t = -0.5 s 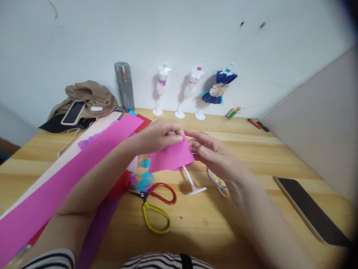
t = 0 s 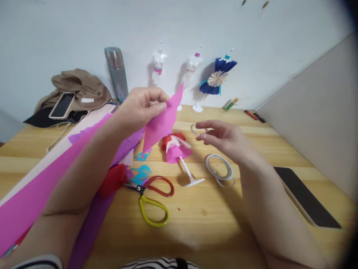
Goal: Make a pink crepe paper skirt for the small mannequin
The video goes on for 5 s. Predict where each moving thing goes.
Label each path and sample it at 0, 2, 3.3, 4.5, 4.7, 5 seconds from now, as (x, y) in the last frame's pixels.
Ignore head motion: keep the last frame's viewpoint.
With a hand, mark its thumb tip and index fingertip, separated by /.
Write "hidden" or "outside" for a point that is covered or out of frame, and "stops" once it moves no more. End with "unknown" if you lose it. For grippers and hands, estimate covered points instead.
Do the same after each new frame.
pink crepe paper piece: (163, 121) (149, 136) (125, 149) (115, 149) stops
left hand: (164, 108)/(168, 110) (159, 120)/(150, 125) (143, 124)/(137, 125) (170, 146)/(170, 153) unknown
right hand: (197, 135)/(196, 128) (179, 238)/(183, 250) (182, 188)/(193, 190) (184, 150)/(180, 156) (184, 149)/(181, 155) (183, 147)/(182, 154)

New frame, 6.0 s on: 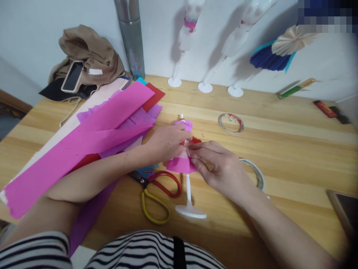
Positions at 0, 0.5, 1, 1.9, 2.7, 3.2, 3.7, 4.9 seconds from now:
small mannequin in pink, red and purple dress: (183, 155) (185, 154) (185, 155) (188, 155) (191, 156) (191, 156) (192, 157) (185, 157)
white double-sided tape roll: (252, 174) (252, 174) (252, 174) (252, 174) (245, 171) (242, 169) (242, 165) (209, 138)
left hand: (181, 144)/(186, 145) (181, 143)/(186, 145) (183, 141)/(184, 147) (184, 146)/(184, 147) (200, 153)/(191, 156) (202, 148)/(204, 151) (209, 148)/(210, 158) (204, 114)/(197, 130)
right hand: (195, 157)/(189, 161) (197, 154)/(193, 161) (197, 159)/(192, 166) (211, 154)/(211, 162) unknown

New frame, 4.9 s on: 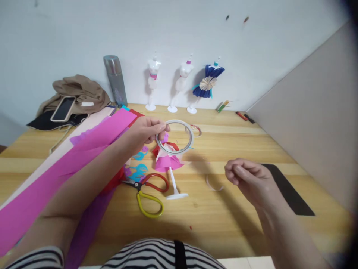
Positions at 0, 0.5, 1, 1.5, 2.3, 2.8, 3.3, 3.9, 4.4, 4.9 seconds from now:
white double-sided tape roll: (175, 137) (171, 135) (171, 123) (152, 103) (151, 105) (159, 109) (166, 117) (174, 125) stops
left hand: (168, 123)/(168, 134) (166, 123)/(166, 131) (164, 119)/(163, 126) (141, 99)/(146, 105) (140, 96)/(146, 105) (147, 100)/(152, 108) (154, 106)/(160, 115) (159, 111)/(166, 120) (162, 110)/(167, 121) (162, 112)/(166, 120)
right hand: (229, 167)/(225, 170) (194, 151)/(197, 160) (167, 141)/(168, 150) (216, 145)/(218, 154) (209, 146)/(219, 156) (201, 152)/(199, 153) unknown

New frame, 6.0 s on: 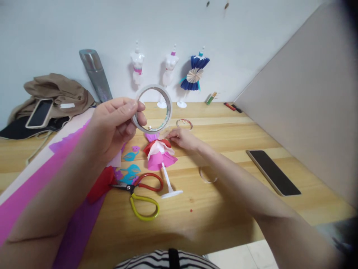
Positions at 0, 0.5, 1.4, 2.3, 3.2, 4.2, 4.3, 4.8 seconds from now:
white double-sided tape roll: (152, 108) (152, 110) (156, 116) (155, 117) (161, 119) (156, 117) (155, 120) (151, 121)
left hand: (139, 104)/(144, 111) (142, 104)/(145, 111) (148, 110)/(150, 118) (148, 109)/(150, 119) (149, 111)/(152, 118) (141, 104)/(149, 111) (138, 105)/(149, 110) (137, 105)/(147, 111)

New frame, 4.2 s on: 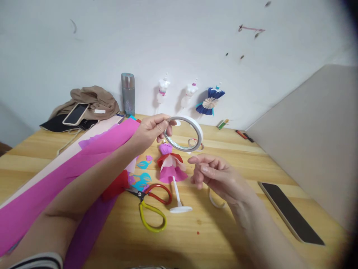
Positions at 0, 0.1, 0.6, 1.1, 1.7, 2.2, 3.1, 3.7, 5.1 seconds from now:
white double-sided tape roll: (183, 134) (183, 136) (177, 136) (177, 140) (177, 153) (190, 192) (180, 152) (178, 150) (196, 155)
left hand: (174, 122)/(176, 127) (173, 123)/(177, 127) (170, 122)/(174, 127) (172, 126)/(176, 132) (176, 140)/(178, 140) unknown
right hand: (199, 167)/(189, 162) (197, 170)/(188, 165) (200, 167)/(202, 168) (198, 161)/(200, 164) (200, 176)/(190, 168) (186, 194)/(178, 187) (182, 183)/(173, 181) (203, 170)/(216, 190) (210, 175)/(195, 163)

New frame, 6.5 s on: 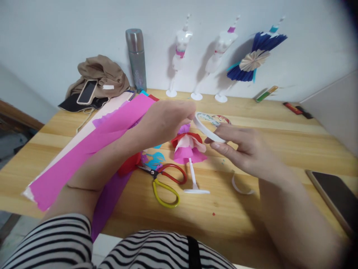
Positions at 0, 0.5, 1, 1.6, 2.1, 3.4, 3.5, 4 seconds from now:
pink crepe paper piece: (117, 134) (117, 134) (117, 134) (117, 136) (198, 109) (336, 196) (323, 180) (278, 160)
white double-sided tape roll: (213, 127) (231, 142) (200, 45) outside outside (243, 117) (246, 122) (238, 125)
left hand: (184, 121)/(186, 126) (207, 136)/(204, 141) (168, 69)/(162, 79) outside outside (223, 116)/(225, 121) (224, 122)/(225, 128) (220, 129)/(222, 134)
right hand: (211, 145)/(211, 151) (244, 157)/(232, 156) unknown

